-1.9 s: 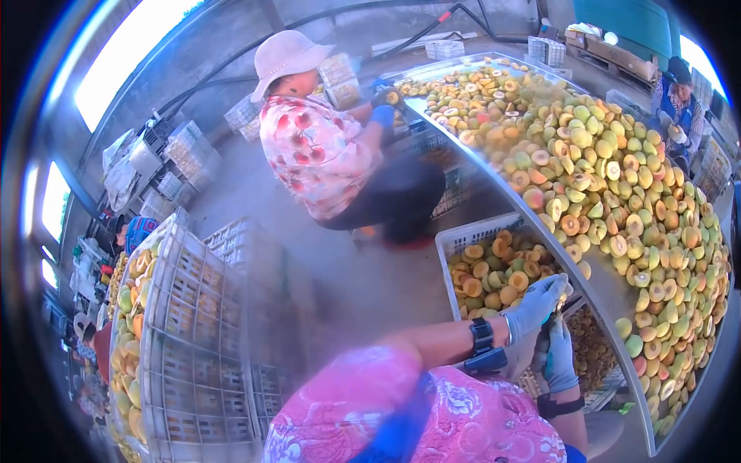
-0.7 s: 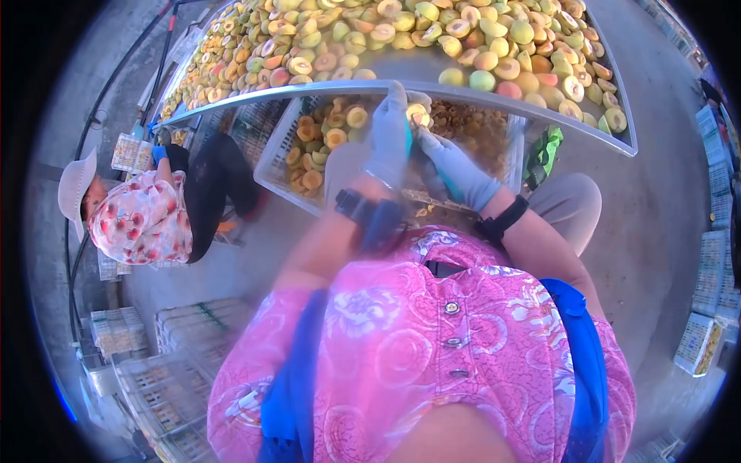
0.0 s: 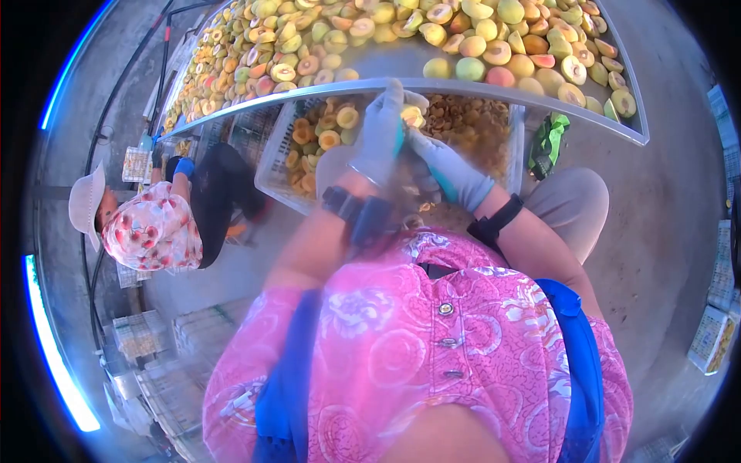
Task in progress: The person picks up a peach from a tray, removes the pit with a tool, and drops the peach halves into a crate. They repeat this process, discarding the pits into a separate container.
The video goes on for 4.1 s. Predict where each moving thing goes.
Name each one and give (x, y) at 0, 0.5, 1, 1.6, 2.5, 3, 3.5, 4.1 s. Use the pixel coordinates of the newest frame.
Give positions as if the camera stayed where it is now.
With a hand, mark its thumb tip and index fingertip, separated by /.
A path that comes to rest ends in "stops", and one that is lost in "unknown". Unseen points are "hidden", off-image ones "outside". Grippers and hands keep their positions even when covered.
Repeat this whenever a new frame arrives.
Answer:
metal pitting tool: (409, 127) (410, 132) (396, 145) (393, 152) (398, 143) (392, 136) (431, 122) (465, 110)
yellow peach half: (411, 116) (415, 119) (397, 132) (396, 141) (409, 134) (392, 125) hidden hidden
left hand: (390, 83)/(417, 103) (396, 84)/(427, 110) (397, 92)/(413, 129) (409, 106)/(415, 141) (400, 93)/(426, 127) (366, 98)/(389, 105) (345, 99)/(351, 95) (436, 73)/(419, 56)
right hand: (411, 130)/(406, 156) (414, 136)/(401, 156) (398, 145)/(393, 167) (400, 149)/(391, 173) (412, 147)/(406, 173) (401, 145)/(393, 169) (424, 134)/(437, 128) (458, 125)/(470, 106)

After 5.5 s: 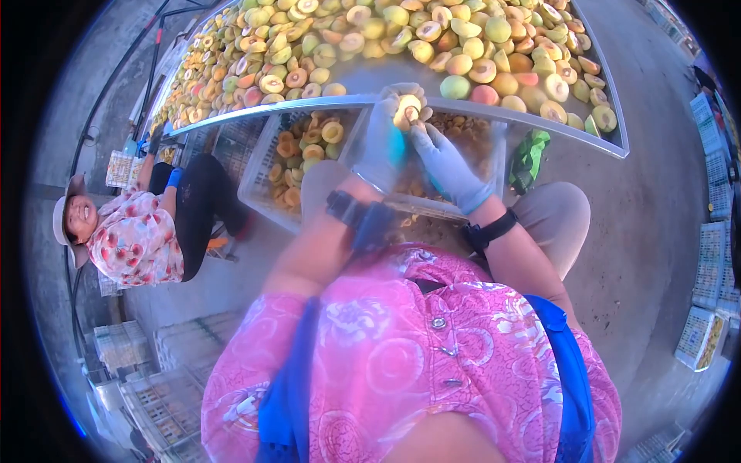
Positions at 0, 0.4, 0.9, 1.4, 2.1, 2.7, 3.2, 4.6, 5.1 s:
metal pitting tool: (413, 118) (410, 136) (398, 144) (414, 132) (437, 109) (418, 110) (413, 115) (423, 123) (407, 118)
yellow peach half: (406, 111) (410, 122) (403, 131) hidden hidden hidden hidden hidden hidden
green peach half: (455, 87) (455, 87) (455, 87) (455, 87) (436, 69) (404, 106) (404, 111) (405, 132) (391, 125)
left hand: (390, 93)/(414, 92) (391, 84)/(421, 114) (385, 93)/(415, 123) (341, 83)/(348, 84) (435, 66)/(438, 60) (384, 96)/(405, 86) (392, 103)/(406, 90) (391, 125)/(408, 111) (378, 124)/(390, 106)
right hand: (417, 127)/(404, 134) (412, 143)/(402, 156) (413, 147)/(406, 170) (431, 140)/(422, 162) (454, 119)/(438, 141) (422, 124)/(415, 139) (414, 126)/(404, 121) (413, 142)/(409, 136) (393, 132)/(391, 127)

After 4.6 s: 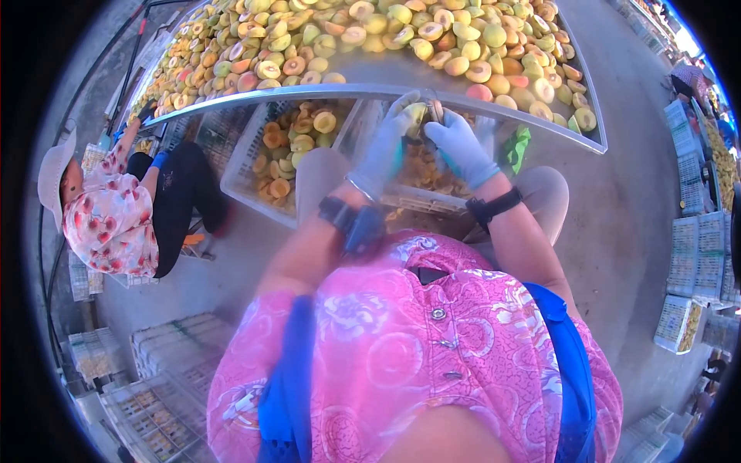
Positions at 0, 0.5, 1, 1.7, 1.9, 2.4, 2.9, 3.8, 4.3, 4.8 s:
metal pitting tool: (434, 111) (424, 104) (431, 108) (409, 118) (407, 118) (412, 131) (403, 134) (392, 134) (389, 142) (386, 144)
green peach half: (416, 118) (403, 110) (414, 119) (389, 112) (393, 113) (403, 116) (402, 119) (390, 119) (393, 128) (389, 128)
left hand: (407, 109)/(419, 99) (397, 106)/(405, 92) (415, 121)/(418, 102) (361, 91)/(402, 99) (366, 94)/(406, 99) (392, 91)/(413, 110) (399, 93)/(407, 112) (375, 92)/(399, 101) (384, 89)/(411, 119) (375, 96)/(401, 113)
right hand: (424, 127)/(418, 122) (412, 115)/(406, 111) (422, 125)/(416, 123) (406, 131)/(410, 130) (403, 130)/(406, 128) (404, 141)/(405, 137) (399, 141)/(392, 154) (393, 137)/(389, 158) (395, 146)/(389, 167) (400, 145)/(397, 167)

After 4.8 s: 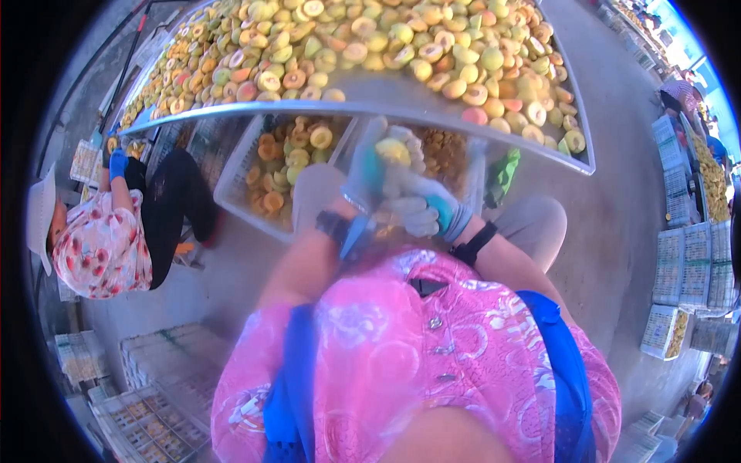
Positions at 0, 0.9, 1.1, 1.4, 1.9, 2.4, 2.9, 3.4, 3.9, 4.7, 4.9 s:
metal pitting tool: (389, 169) (458, 109) (459, 109) (468, 113) (444, 120) (440, 119) (433, 124) (429, 128) (418, 145) (428, 146) (428, 138)
yellow-orange peach half: hidden hidden (409, 54) (416, 59) (424, 99) (431, 115) (430, 118) (428, 121) (424, 136) hidden hidden
left hand: (379, 120)/(404, 138) (431, 81)/(436, 52) (425, 87)/(428, 58) (424, 94)/(419, 68) (430, 98)/(434, 90) (417, 99)/(433, 98) (419, 104)/(431, 103) (415, 106)/(427, 105) (415, 99)/(431, 129) (348, 90)/(344, 84) (415, 91)/(408, 68)
right hand: (402, 170)/(399, 192) (465, 113)/(451, 126) (467, 116)/(453, 130) (477, 120)/(457, 135) (449, 133)/(433, 138) (445, 130)/(428, 139) (437, 132)/(421, 144) (434, 132)/(419, 151) (426, 149)/(416, 169) (431, 151)/(425, 163) (430, 146)/(424, 162)

